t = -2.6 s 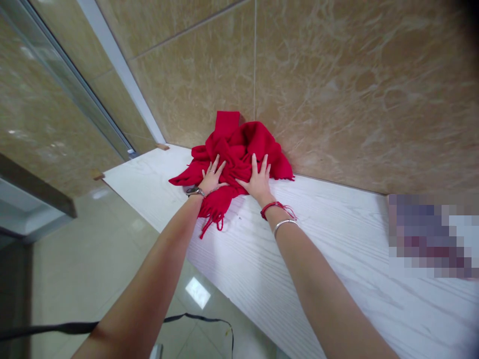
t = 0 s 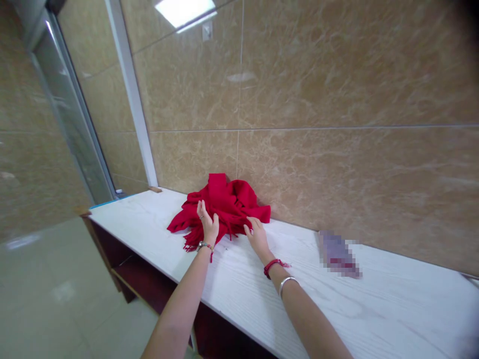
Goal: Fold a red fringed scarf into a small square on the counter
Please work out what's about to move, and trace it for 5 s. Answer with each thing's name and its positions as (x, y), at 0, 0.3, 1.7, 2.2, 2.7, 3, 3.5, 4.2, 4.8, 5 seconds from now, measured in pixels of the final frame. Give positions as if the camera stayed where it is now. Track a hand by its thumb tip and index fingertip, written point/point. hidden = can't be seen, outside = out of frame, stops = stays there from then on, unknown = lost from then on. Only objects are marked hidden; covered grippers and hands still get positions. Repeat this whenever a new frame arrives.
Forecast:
red fringed scarf: (232, 209) (232, 208) (429, 311) (374, 284) (360, 288) (361, 292) (361, 294) (375, 285) (370, 279) (372, 281)
left hand: (215, 215)/(203, 201) (214, 211)/(205, 200) (301, 255)/(305, 234) (300, 241)/(302, 233) (310, 247)/(310, 231) (314, 254)/(314, 230) (315, 251)/(321, 244) (282, 225)/(283, 221) (306, 241)/(313, 237) (296, 239)/(307, 241)
right hand: (246, 225)/(245, 217) (243, 219)/(242, 211) outside (383, 278)/(377, 260) (374, 285)/(368, 264) (382, 294)/(366, 294) (385, 281)/(369, 278) outside (383, 277)/(369, 270) (383, 280)/(377, 278)

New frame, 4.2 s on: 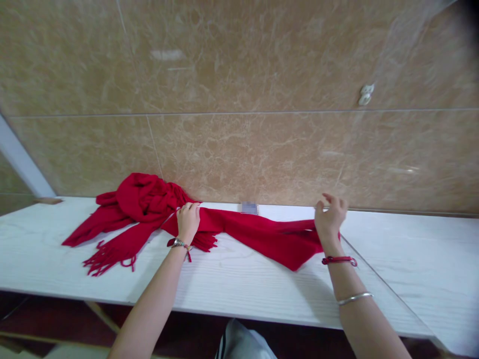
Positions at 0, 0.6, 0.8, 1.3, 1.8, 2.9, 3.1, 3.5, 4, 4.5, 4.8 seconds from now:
red fringed scarf: (258, 233) (258, 231) (258, 232) (253, 229) (253, 238) (253, 229) (253, 230) (253, 235) (250, 229) (245, 217) (243, 225)
left hand: (199, 208)/(202, 205) (219, 217)/(224, 212) (211, 217)/(220, 216) (228, 224)/(231, 218) (223, 223)/(221, 222) (239, 225)/(239, 226) (239, 227)/(240, 227) (245, 232)/(246, 227) (214, 211)/(215, 207) (194, 206)/(193, 201) (210, 209)/(211, 203)
right hand: (319, 202)/(317, 195) (265, 226)/(258, 225) (263, 228)/(260, 228) (257, 227)/(256, 230) (256, 236)/(256, 236) (261, 218)/(258, 220) (263, 217)/(257, 220) (257, 224)/(253, 226) (264, 219)/(260, 222) (300, 202)/(296, 203) (276, 216)/(274, 220)

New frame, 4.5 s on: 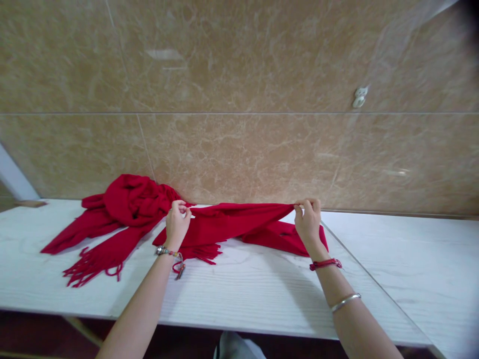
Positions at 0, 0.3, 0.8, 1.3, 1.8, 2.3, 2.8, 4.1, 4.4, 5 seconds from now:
red fringed scarf: (239, 221) (238, 229) (238, 230) (241, 228) (238, 231) (238, 231) (240, 237) (242, 242) (241, 249) (242, 248)
left hand: (187, 210)/(185, 204) (203, 213)/(204, 206) (223, 221)/(222, 215) (239, 241)/(243, 237) (246, 249)/(250, 246) (246, 249)/(252, 243) (230, 229)/(233, 219) (202, 211)/(205, 209) (216, 213)/(219, 208) (238, 209)/(239, 213)
right hand: (296, 206)/(292, 206) (271, 220)/(269, 224) (256, 234)/(252, 235) (251, 233)/(244, 225) (252, 234)/(239, 222) (255, 229)/(250, 230) (251, 228)/(243, 216) (256, 226)/(258, 226) (254, 225)/(254, 226) (252, 231)/(251, 231)

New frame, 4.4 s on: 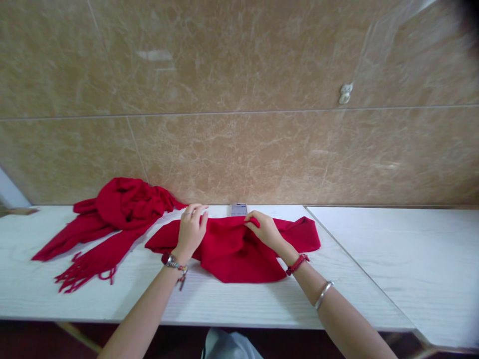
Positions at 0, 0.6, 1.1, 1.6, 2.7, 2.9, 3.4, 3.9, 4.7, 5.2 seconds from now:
red fringed scarf: (234, 247) (235, 246) (232, 243) (228, 243) (225, 242) (227, 241) (231, 251) (231, 251) (230, 247) (229, 253)
left hand: (208, 213)/(211, 208) (229, 208)/(231, 212) (220, 204)/(222, 208) (211, 203)/(214, 204) (212, 202)/(215, 204) (215, 203)/(219, 206) (238, 220)/(241, 219) (233, 215)/(237, 214) (222, 207)/(224, 206) (245, 226)/(246, 218)
right hand: (246, 223)/(247, 224) (245, 229)/(244, 229) (261, 217)/(259, 219) (260, 221)/(259, 222) (267, 214)/(270, 222) (286, 199)/(284, 208) (248, 228)/(241, 221) (248, 227)/(245, 226) (257, 229)/(254, 231) (263, 223)/(254, 222)

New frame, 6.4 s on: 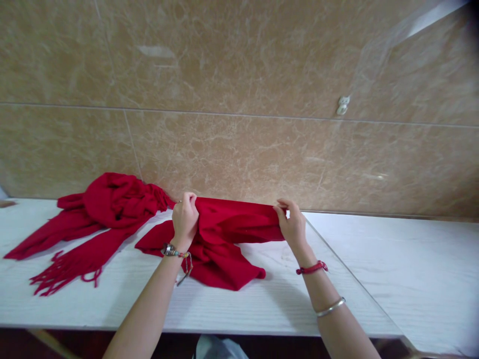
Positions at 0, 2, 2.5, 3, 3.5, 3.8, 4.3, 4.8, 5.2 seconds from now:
red fringed scarf: (221, 239) (249, 249) (240, 266) (241, 267) (236, 258) (232, 249) (210, 233) (213, 265) (204, 254)
left hand: (190, 197)/(194, 198) (223, 222)/(229, 224) (240, 226)/(242, 214) (246, 233)/(250, 226) (205, 200)/(207, 202) (178, 188)/(179, 193) (147, 155)/(150, 159) (201, 243)/(205, 229) (180, 236)/(188, 228)

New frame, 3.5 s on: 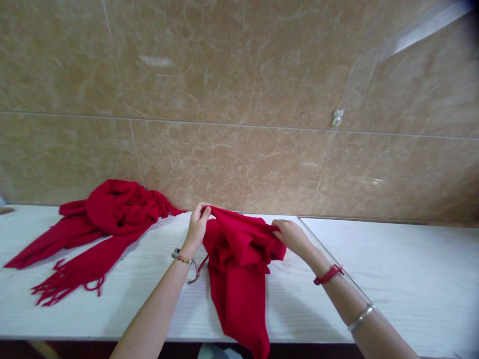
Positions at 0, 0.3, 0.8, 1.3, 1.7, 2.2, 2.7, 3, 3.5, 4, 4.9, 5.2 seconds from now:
red fringed scarf: (239, 264) (236, 256) (214, 240) (216, 272) (207, 261) (197, 253) (192, 263) (202, 260) (199, 257) (202, 262) (196, 256) (197, 257)
left hand: (209, 207)/(211, 209) (183, 196)/(184, 200) (154, 164)/(156, 168) (204, 250)/(208, 236) (183, 243)/(190, 234) (204, 224)/(210, 217) (216, 259)/(227, 256) (222, 224)/(222, 215) (185, 210)/(186, 210) (218, 220)/(221, 222) (212, 236)/(223, 222) (218, 231)/(221, 230)
right hand: (277, 231)/(273, 232) (279, 209)/(273, 209) (282, 188)/(275, 184) (255, 240)/(248, 240) (247, 289)/(239, 264) (219, 266)/(215, 251) (250, 237)/(241, 222) (246, 239)/(239, 242) (256, 240)/(252, 243) (251, 232)/(249, 225) (246, 240)/(245, 234) (240, 260)/(239, 248)

